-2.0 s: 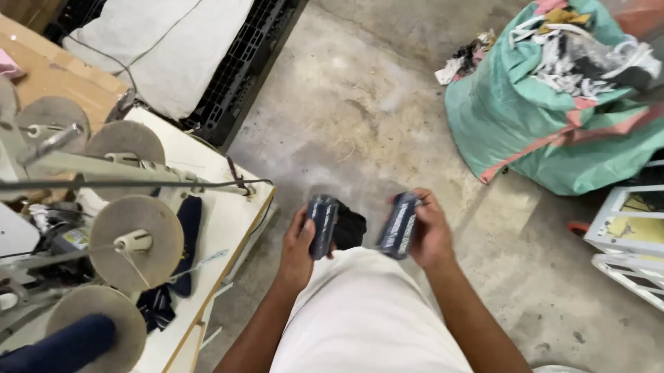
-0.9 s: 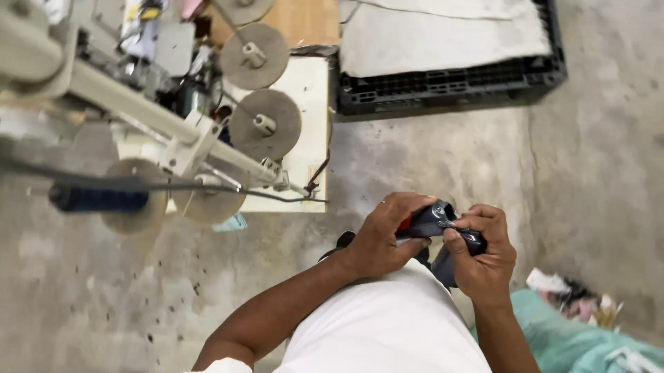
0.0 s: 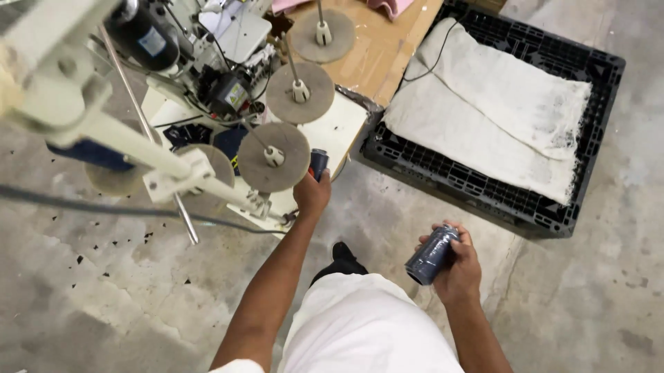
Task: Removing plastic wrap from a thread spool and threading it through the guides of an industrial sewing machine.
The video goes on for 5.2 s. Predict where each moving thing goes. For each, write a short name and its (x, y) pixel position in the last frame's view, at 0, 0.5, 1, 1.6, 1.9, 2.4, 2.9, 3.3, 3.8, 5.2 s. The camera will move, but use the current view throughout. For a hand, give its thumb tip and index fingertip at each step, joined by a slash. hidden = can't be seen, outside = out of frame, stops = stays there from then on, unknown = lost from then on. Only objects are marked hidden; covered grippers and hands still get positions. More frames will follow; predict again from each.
navy thread spool: (316, 164) (304, 144) (297, 145) stops
navy thread spool: (433, 255) (442, 175) (431, 144) (406, 147) (442, 153) (449, 164) (454, 174) (436, 175) (393, 178) (404, 306)
clear plastic wrap: (433, 255) (444, 173) (433, 139) (406, 147) (448, 143) (455, 151) (459, 167) (457, 177) (415, 181) hidden
left hand: (327, 168)/(305, 160) (307, 147)/(295, 138) (451, 176)/(415, 123) (432, 156)/(404, 145) (463, 160)/(432, 144) (458, 173)/(428, 149) (470, 186)/(439, 162) (453, 185)/(424, 159) (386, 184)/(379, 167) (429, 310)/(395, 302)
right hand: (451, 239)/(449, 224) (443, 181)/(475, 158) (442, 143)/(452, 118) (480, 165)/(478, 164) (487, 141)/(480, 130) (472, 149)/(471, 141) (465, 152)/(466, 158) (456, 157)/(457, 161) (422, 164)/(424, 166) (396, 313)/(378, 307)

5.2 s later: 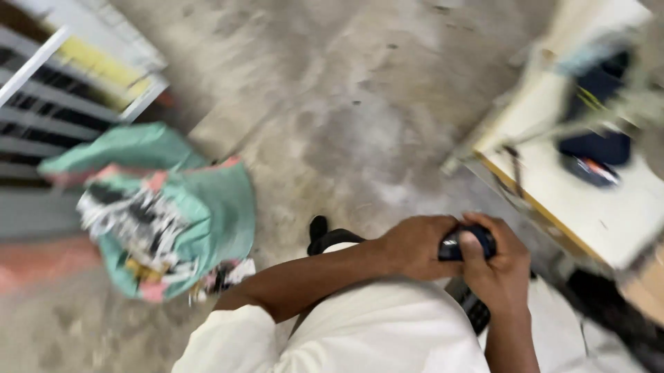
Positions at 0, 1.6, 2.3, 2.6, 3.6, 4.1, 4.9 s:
navy thread spool: (466, 243) (407, 220) (608, 225) outside outside outside outside
right hand: (468, 234)/(467, 217) (435, 228)/(435, 225) (574, 266)/(598, 254) outside outside outside outside

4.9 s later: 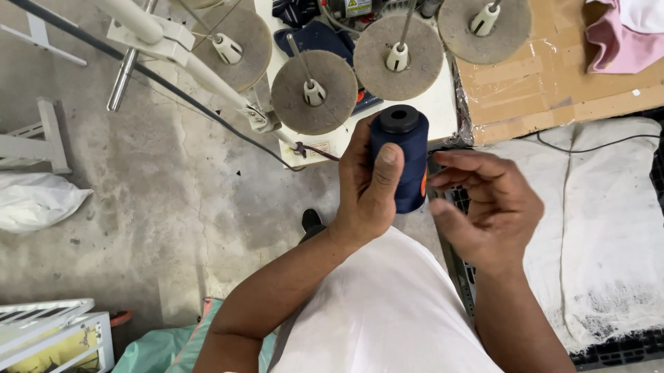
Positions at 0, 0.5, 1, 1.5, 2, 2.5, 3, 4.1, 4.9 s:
navy thread spool: (399, 159) (381, 164) (345, 183) (307, 194) (301, 207) (357, 233) (343, 223) (320, 205) (358, 238)
round red and yellow sticker: (424, 182) (441, 175) hidden hidden hidden (346, 143) stops
left hand: (391, 149)/(406, 124) (358, 140)/(387, 115) (355, 180)/(345, 139) (290, 164)/(317, 151) (285, 184)/(302, 148) (372, 213)/(370, 172) (352, 204)/(349, 158) (293, 168)/(310, 141) (390, 255)/(386, 192)
right hand: (433, 193)/(454, 161) (439, 172)/(438, 164) (395, 192)/(400, 200) (372, 203)/(374, 196) (344, 220)/(337, 221) (441, 198)/(435, 203) (392, 225)/(391, 226) (386, 234)/(389, 229) (597, 194)/(597, 185)

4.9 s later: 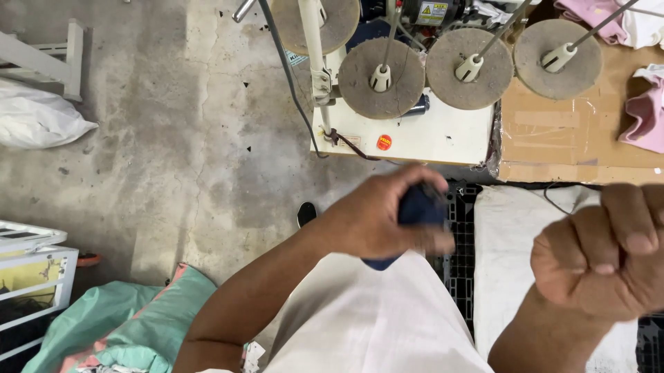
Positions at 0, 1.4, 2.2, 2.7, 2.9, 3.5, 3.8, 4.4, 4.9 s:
navy thread spool: (410, 223) (394, 38) (383, 52) stops
left hand: (439, 246)/(440, 189) (411, 64)/outside (459, 94)/(463, 82) (400, 241)/(404, 231) (377, 248)/(398, 225) (407, 121)/(412, 159) (515, 120)/(502, 134) (438, 174)/(451, 162) (428, 132)/(448, 128)
right hand: (656, 236)/outside (431, 211)/(423, 217) (467, 210)/(454, 213) (474, 203)/(454, 207) (518, 225)/(510, 220) (606, 198)/(596, 191) (505, 147)/(493, 163) (599, 132)/(597, 121) (574, 45)/(567, 66)

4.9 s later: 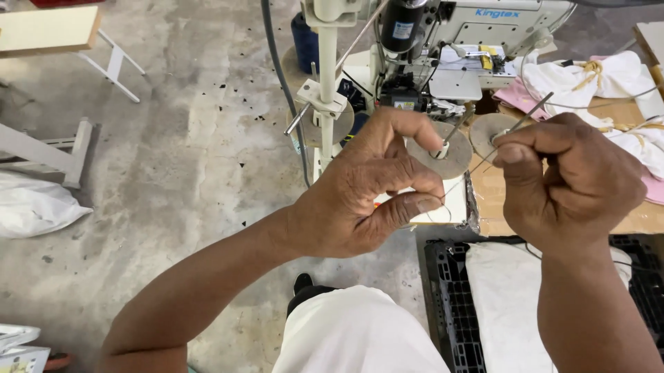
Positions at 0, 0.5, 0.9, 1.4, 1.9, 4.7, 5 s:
left hand: (433, 201)/(442, 197) (427, 168)/(425, 163) (462, 195)/(460, 188) (441, 186)/(448, 199) (461, 204)/(456, 198) (171, 162)/(151, 202) (213, 307)/(189, 303)
right hand: (505, 145)/(505, 155) (456, 249)/(480, 196) (459, 188)/(472, 184) (541, 235)/(534, 242) (531, 260)/(519, 206) unknown

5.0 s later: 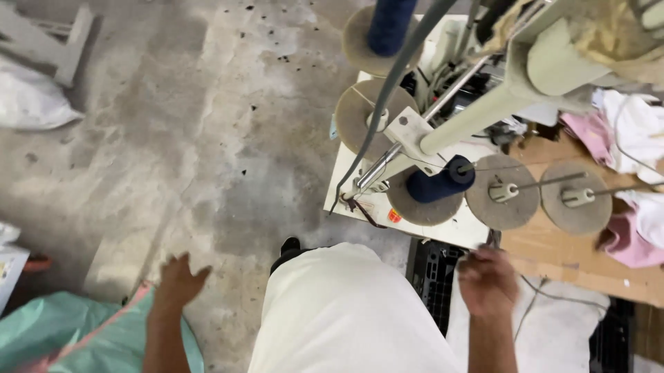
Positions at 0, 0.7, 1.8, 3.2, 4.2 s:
navy thread spool: hidden hidden (388, 256) (495, 334) outside
left hand: (208, 267)/(183, 254) (262, 226)/(260, 204) (369, 268)/(397, 229) (511, 371)/(496, 296) outside/(513, 355)
right hand: (486, 254)/(478, 254) (410, 210)/(430, 203) (403, 268)/(410, 256) (539, 339)/(535, 331) outside

